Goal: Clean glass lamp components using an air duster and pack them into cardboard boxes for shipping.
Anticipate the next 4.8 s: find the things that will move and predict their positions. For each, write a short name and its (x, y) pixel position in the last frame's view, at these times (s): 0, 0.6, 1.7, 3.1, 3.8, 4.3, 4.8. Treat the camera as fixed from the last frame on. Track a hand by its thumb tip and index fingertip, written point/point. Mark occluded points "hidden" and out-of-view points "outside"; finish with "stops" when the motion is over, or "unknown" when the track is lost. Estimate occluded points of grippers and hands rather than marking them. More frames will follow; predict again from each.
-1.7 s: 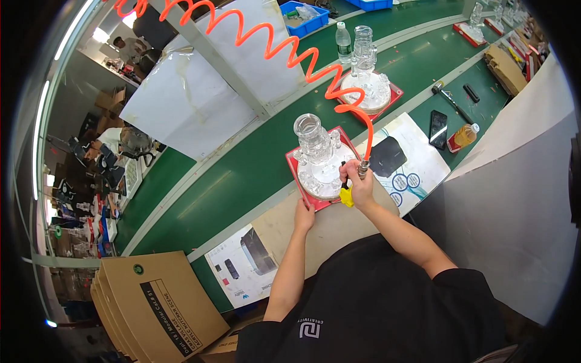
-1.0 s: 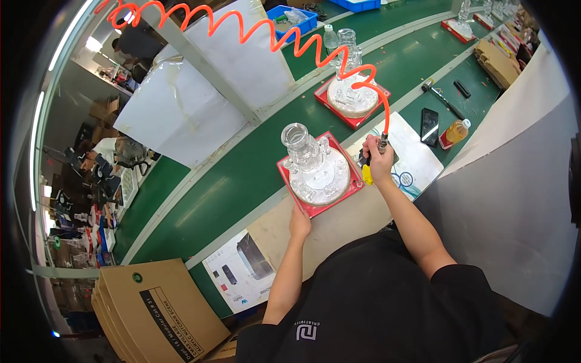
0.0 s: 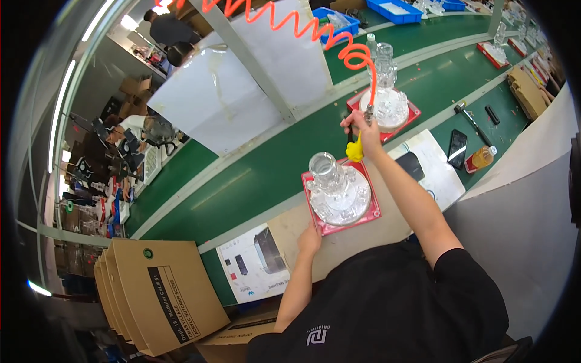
yellow air duster gun with orange coiled hose: (356, 147) (430, 212) (266, 300) (284, 320) (285, 315) (277, 316) (316, 251)
clear glass lamp on red base: (340, 193) (346, 190) outside (256, 360) (259, 334) (265, 327) (274, 335)
open cardboard box: (238, 338) (238, 338) (238, 338) (258, 354) (269, 347) (270, 340) (273, 345)
left hand: (318, 226)/(313, 225) (337, 168)/(314, 149) unknown
right hand: (357, 111)/(351, 121) (426, 188)/(423, 191) (265, 313)/(265, 305) (274, 332)/(276, 321) (284, 326)/(284, 317) (269, 327)/(272, 317) (300, 255)/(304, 251)

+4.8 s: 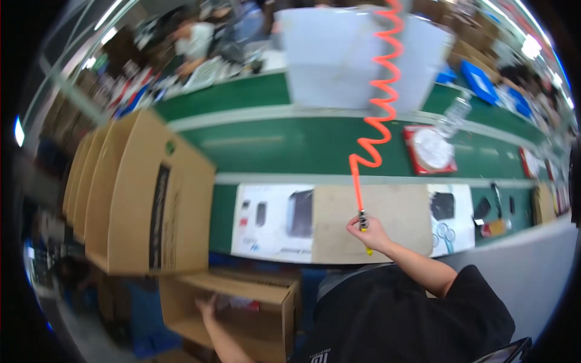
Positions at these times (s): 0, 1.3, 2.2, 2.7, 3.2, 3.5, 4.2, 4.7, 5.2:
yellow air duster gun with orange coiled hose: (365, 231) (457, 243) (508, 216) (516, 209) (484, 219) (468, 220) (459, 216) (452, 216) (459, 210)
clear glass lamp on red base: (433, 145) (433, 144) (423, 189) (419, 201) (410, 203) (396, 202) (394, 202) (394, 199) (393, 188)
left hand: (216, 294)/(195, 292) (454, 114)/(443, 94) (448, 166)/(450, 150) (446, 187)/(453, 161) (424, 194)/(427, 170) (398, 210)/(394, 186) (398, 217)/(397, 201) (397, 217)/(397, 200) (394, 201)/(392, 188)
right hand: (349, 228)/(351, 227) (452, 233)/(457, 227) (531, 210)/(531, 195) (532, 198)/(534, 187) (498, 201)/(500, 195) (479, 203)/(481, 196) (464, 201)/(467, 195) (459, 203)/(460, 198) (468, 197)/(469, 193)

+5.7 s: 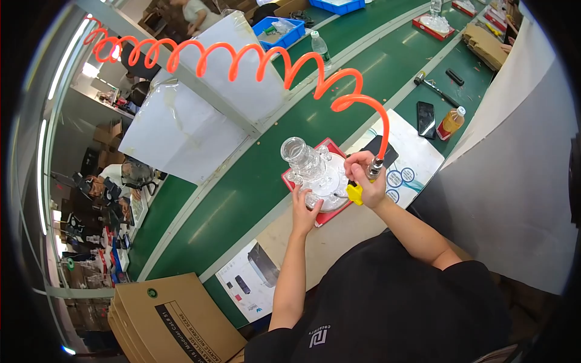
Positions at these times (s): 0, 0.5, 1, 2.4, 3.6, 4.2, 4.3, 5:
yellow air duster gun with orange coiled hose: (358, 191) (369, 187) (351, 208) (398, 194) (397, 199) (402, 197) (401, 195) (396, 194)
clear glass lamp on red base: (320, 179) (322, 179) (322, 179) (326, 193) (334, 221) (338, 220) stops
left hand: (322, 201)/(311, 191) (322, 201)/(311, 190) (322, 201)/(312, 191) (323, 219)/(311, 209) (295, 209)/(296, 205) (283, 215)/(282, 214) (283, 215)/(282, 214) (307, 197)/(307, 200)
right hand: (354, 166)/(350, 162) (364, 170)/(362, 164) (344, 189)/(341, 187) (392, 173)/(389, 173) (389, 200)/(393, 199) (393, 201)/(396, 199) (392, 198)/(394, 196) (386, 198)/(389, 195)

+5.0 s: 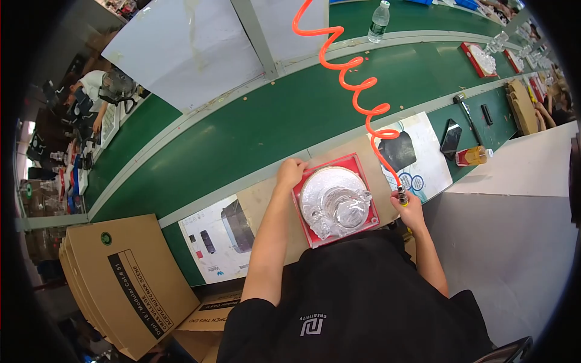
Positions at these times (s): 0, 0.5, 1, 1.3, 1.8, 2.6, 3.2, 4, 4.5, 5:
yellow air duster gun with orange coiled hose: (403, 199) (403, 197) (378, 196) (370, 177) (373, 189) (369, 191) (369, 191) (369, 190) (368, 173) (422, 223)
clear glass lamp on red base: (335, 201) (335, 202) (332, 203) (333, 202) (333, 198) (325, 196) (327, 195) (326, 195) (329, 196) (317, 193)
left hand: (306, 164)/(304, 167) (306, 175)/(306, 171) (285, 171)/(282, 168) (298, 175)/(295, 161) (361, 207)/(335, 187) (316, 211)/(282, 186) (316, 218)/(306, 203) (332, 234)/(332, 222) (328, 231)/(326, 222) (298, 226)/(298, 213)
right hand: (393, 199)/(395, 196) (392, 196)/(393, 194) (368, 195)/(370, 192) (358, 180)/(365, 174) (346, 179)/(347, 158) (343, 178)/(345, 163) (341, 176)/(346, 160) (341, 176)/(345, 160) (353, 173)/(361, 157) (418, 225)/(417, 218)

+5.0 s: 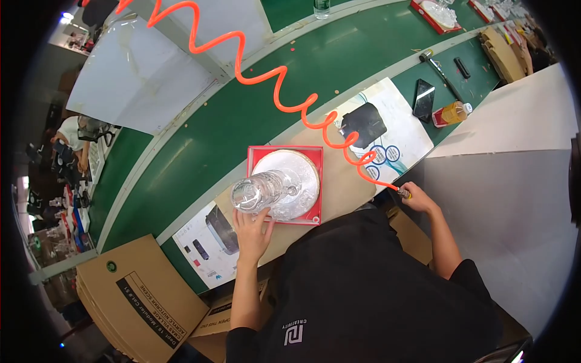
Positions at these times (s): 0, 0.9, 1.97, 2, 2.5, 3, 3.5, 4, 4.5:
yellow air duster gun with orange coiled hose: (407, 194) (341, 250) hidden hidden hidden hidden hidden hidden hidden
clear glass lamp on red base: (281, 186) (251, 221) (208, 299) (205, 303) (208, 350) outside (243, 362) (260, 325) (267, 307)
open cardboard box: (218, 327) (218, 327) (233, 357) (232, 356) (235, 361) (235, 351) (235, 353) (240, 356) (239, 357)
left hand: (271, 221)/(267, 209) (279, 321)/(276, 320) (279, 345)/(271, 354) (278, 344)/(271, 353) (277, 344)/(273, 348) (282, 341)/(276, 342) stops
right hand: (403, 197)/(402, 189) (260, 213)/(224, 193) (184, 287)/(166, 280) (181, 290)/(162, 284) (115, 351)/(95, 317) (177, 353)/(168, 341) (222, 361)/(206, 359) (252, 337)/(239, 334) (249, 326)/(236, 321)

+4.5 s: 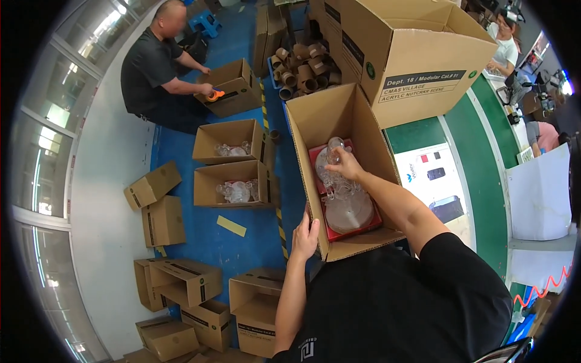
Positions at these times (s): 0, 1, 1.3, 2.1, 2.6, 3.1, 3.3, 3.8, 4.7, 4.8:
right hand: (326, 168)/(332, 152) (324, 189)/(330, 189) (327, 221)/(331, 218) (327, 216)/(331, 215) (335, 219)/(333, 211) (350, 190)/(344, 184) (340, 187)/(340, 180) (326, 186)/(339, 189) (338, 214)/(343, 212) (334, 214)/(337, 205)

